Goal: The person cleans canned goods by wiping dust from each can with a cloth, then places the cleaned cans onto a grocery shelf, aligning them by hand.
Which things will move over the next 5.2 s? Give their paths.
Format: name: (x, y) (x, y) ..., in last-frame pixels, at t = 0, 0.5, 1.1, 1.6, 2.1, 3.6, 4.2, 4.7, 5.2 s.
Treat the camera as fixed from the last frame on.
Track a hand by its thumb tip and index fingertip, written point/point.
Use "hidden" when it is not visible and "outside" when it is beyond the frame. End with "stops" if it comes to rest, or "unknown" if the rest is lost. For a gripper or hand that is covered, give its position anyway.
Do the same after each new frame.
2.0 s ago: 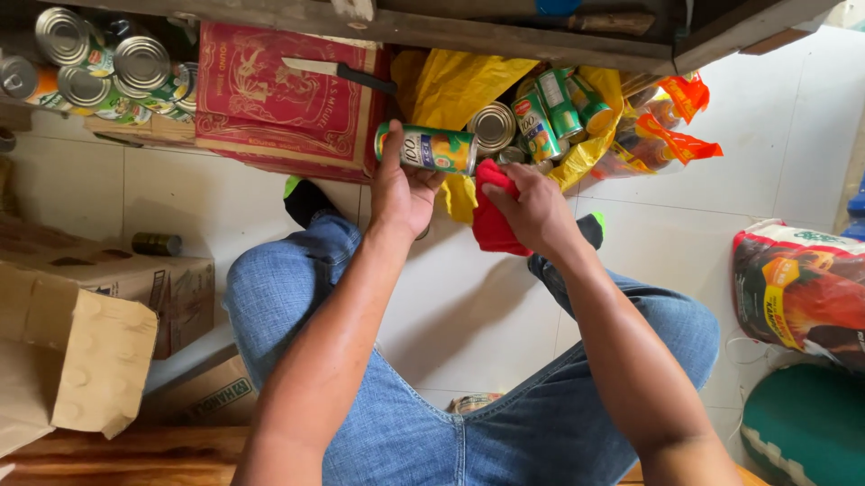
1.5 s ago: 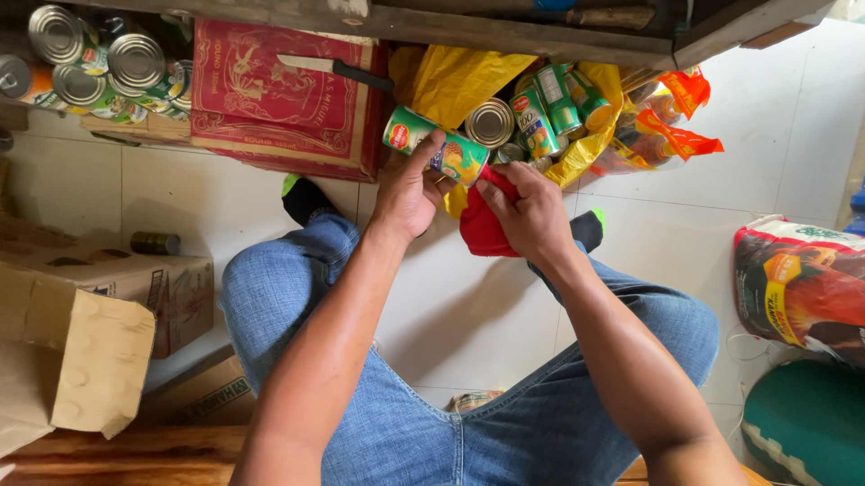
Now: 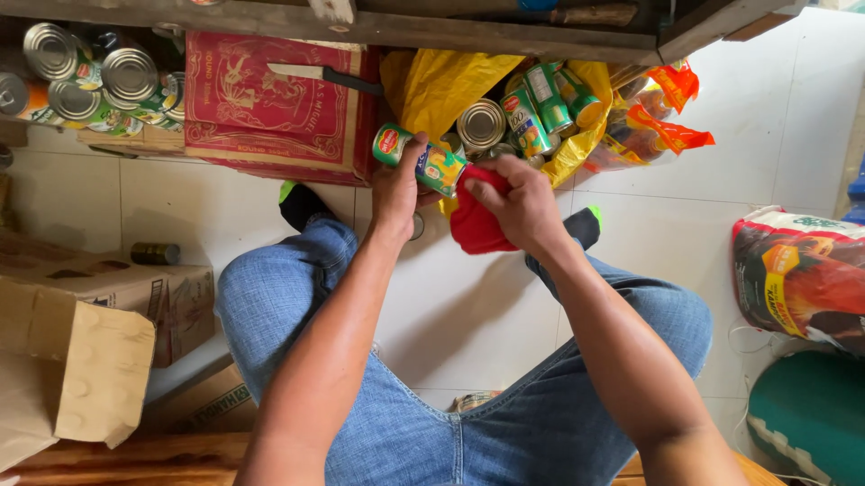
red cloth: (480, 216) (473, 220) (482, 203) (470, 216) (472, 207) (467, 216) (467, 214) (494, 185) (479, 197)
left hand: (422, 138)/(430, 147) (415, 132)/(426, 147) (419, 135)/(427, 144) (410, 135)/(422, 149) (414, 135)/(428, 149) (407, 136)/(421, 143) (406, 135)/(428, 144) (401, 133)/(435, 136) (394, 134)/(427, 145)
right hand: (471, 186)/(477, 171) (462, 191)/(465, 180) (476, 172)/(483, 158) (461, 186)/(467, 173) (468, 178)/(475, 165) (462, 183)/(464, 173) (464, 186)/(468, 169) (498, 157)/(518, 145) (468, 185)/(478, 165)

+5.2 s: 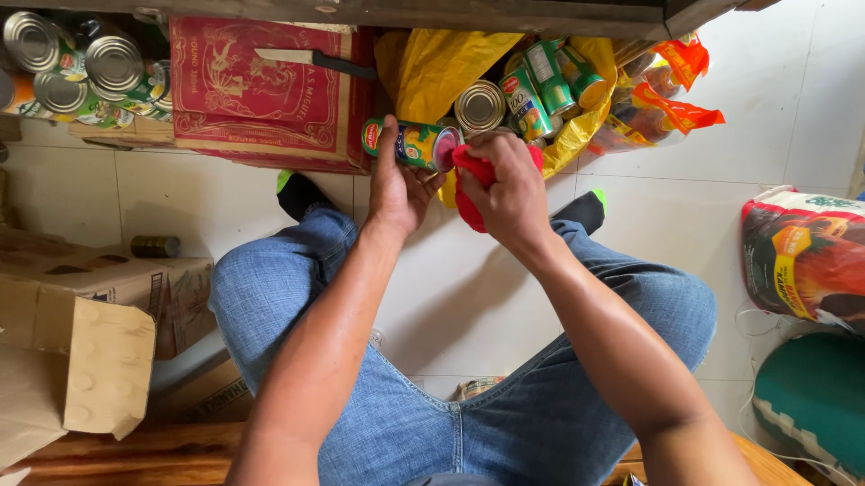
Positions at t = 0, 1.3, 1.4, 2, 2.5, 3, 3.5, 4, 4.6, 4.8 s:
red cloth: (476, 186) (479, 191) (478, 191) (484, 186) (479, 183) (477, 188) (456, 212) (474, 195) (484, 200) (473, 196)
left hand: (386, 121)/(421, 132) (410, 124)/(427, 135) (409, 126)/(427, 135) (411, 125)/(429, 134) (419, 128)/(421, 123) (405, 127)/(432, 130) (403, 122)/(409, 118) (409, 124)/(422, 128) (409, 131)/(424, 133) (403, 127)/(415, 129)
right hand: (463, 174)/(473, 152) (473, 154)/(479, 143) (475, 151)/(480, 144) (477, 153)/(485, 140) (460, 168)/(467, 149) (484, 138)/(477, 148) (472, 153)/(457, 157) (474, 162)/(482, 147) (469, 173)/(480, 159) (476, 161)/(479, 152)

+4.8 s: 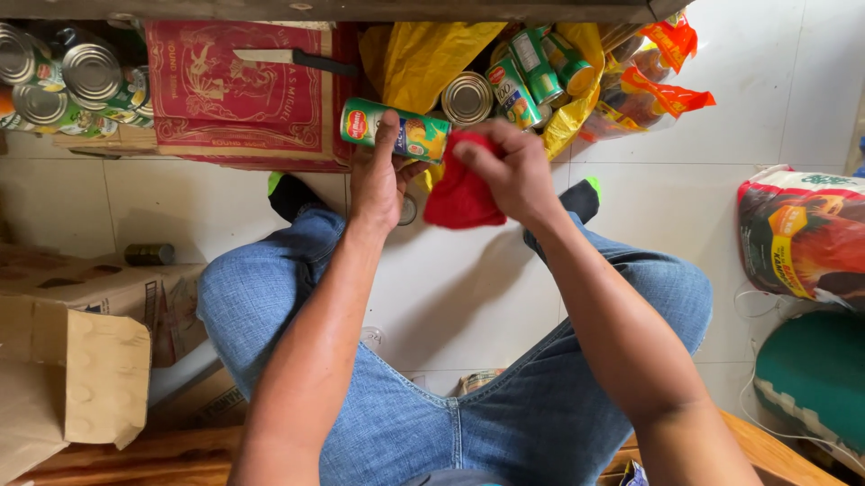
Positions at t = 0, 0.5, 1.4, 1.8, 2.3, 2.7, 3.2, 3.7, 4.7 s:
green Del Monte juice can: (395, 130) (437, 161) (500, 89) (536, 22) outside hidden hidden hidden hidden
red cloth: (462, 186) (470, 206) (434, 167) (474, 187) (639, 6) hidden hidden hidden hidden
left hand: (387, 118)/(400, 119) (426, 137)/(451, 138) (428, 124)/(427, 104) (491, 111)/(493, 48) outside unknown
right hand: (463, 150)/(466, 141) (458, 143)/(461, 131) (486, 125)/(501, 98) (519, 75)/(544, 22) outside unknown

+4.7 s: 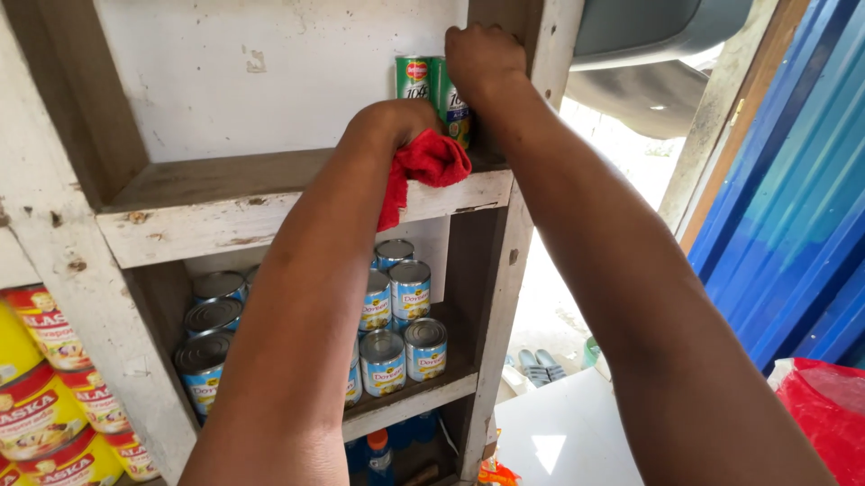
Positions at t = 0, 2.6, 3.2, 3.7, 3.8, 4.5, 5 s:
red cloth: (424, 165) (419, 148) outside outside outside outside outside
left hand: (452, 179)/(448, 169) (392, 131)/(381, 112) outside outside outside outside outside

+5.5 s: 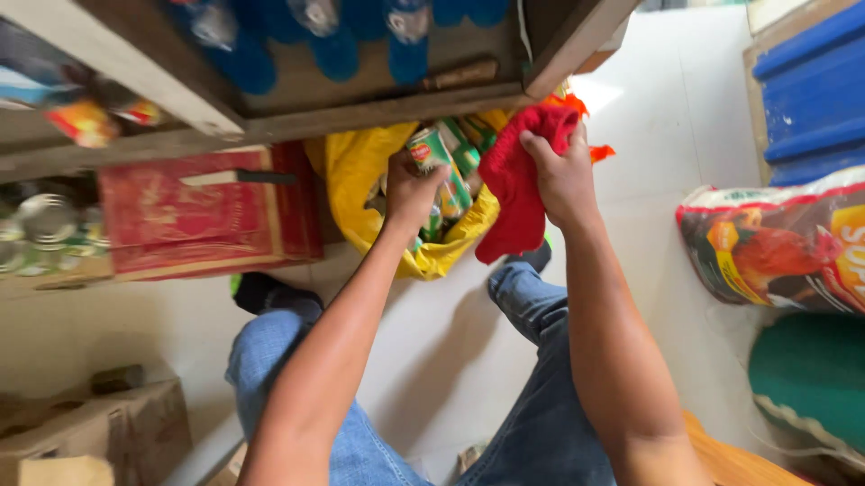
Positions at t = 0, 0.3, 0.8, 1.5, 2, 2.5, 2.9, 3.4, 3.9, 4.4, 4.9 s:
red cloth: (519, 178) (504, 261) (496, 218) (472, 247) (484, 254) (467, 254) (484, 253) (468, 245) (467, 267) (460, 284) (449, 303)
green Del Monte juice can: (439, 171) (370, 264) (390, 276) (403, 280) (391, 283) (385, 280) (410, 285) (406, 281) (411, 280) (414, 274) (407, 278)
left hand: (444, 168)/(436, 157) (379, 227)/(406, 227) (404, 231)/(436, 243) (431, 244)/(438, 239) (413, 233)/(419, 236) (420, 230)/(426, 235) (435, 243)/(441, 244) (433, 238)/(433, 239) (412, 225)/(436, 233) (425, 228)/(442, 240) (420, 242)/(431, 253)
right hand: (529, 131)/(541, 114) (525, 210)/(529, 194) (526, 219)/(524, 200) (478, 248)/(469, 241) (497, 256)/(494, 238) (488, 244)/(493, 222) (503, 232)/(521, 204) (481, 255)/(483, 227) (467, 269)/(480, 257) (453, 270)/(461, 256) (435, 291)/(457, 265)

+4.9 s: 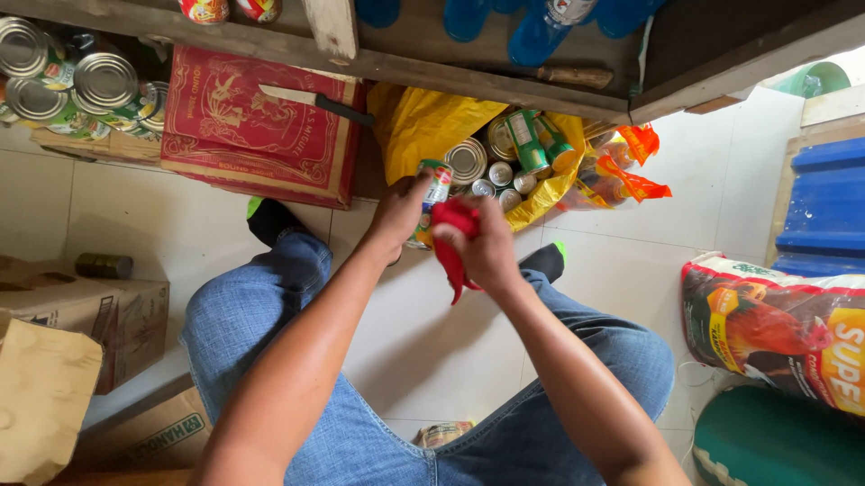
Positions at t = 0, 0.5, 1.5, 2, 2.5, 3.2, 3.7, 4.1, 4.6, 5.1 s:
red cloth: (454, 240) (482, 205) (464, 210) (459, 221) (457, 232) (462, 217) (461, 216) (444, 239) (454, 232) (458, 226)
green Del Monte juice can: (428, 200) (443, 211) (438, 194) (434, 185) (438, 186) (441, 192) (438, 189) (428, 177) (443, 180) (446, 190)
left hand: (429, 171)/(439, 184) (439, 173)/(455, 196) (428, 161)/(443, 168) (423, 155)/(443, 161) (430, 155)/(448, 165) (432, 158)/(451, 167) (418, 155)/(444, 171) (409, 150)/(434, 161) (431, 153)/(450, 164) (434, 161)/(450, 169)
right hand: (440, 226)/(468, 200) (466, 200)/(501, 183) (466, 223)/(464, 190) (463, 230)/(453, 199) (465, 230)/(455, 202) (447, 216)/(465, 185) (449, 219)/(460, 191) (437, 231)/(453, 198) (453, 223)/(473, 194) (451, 220)/(468, 196)

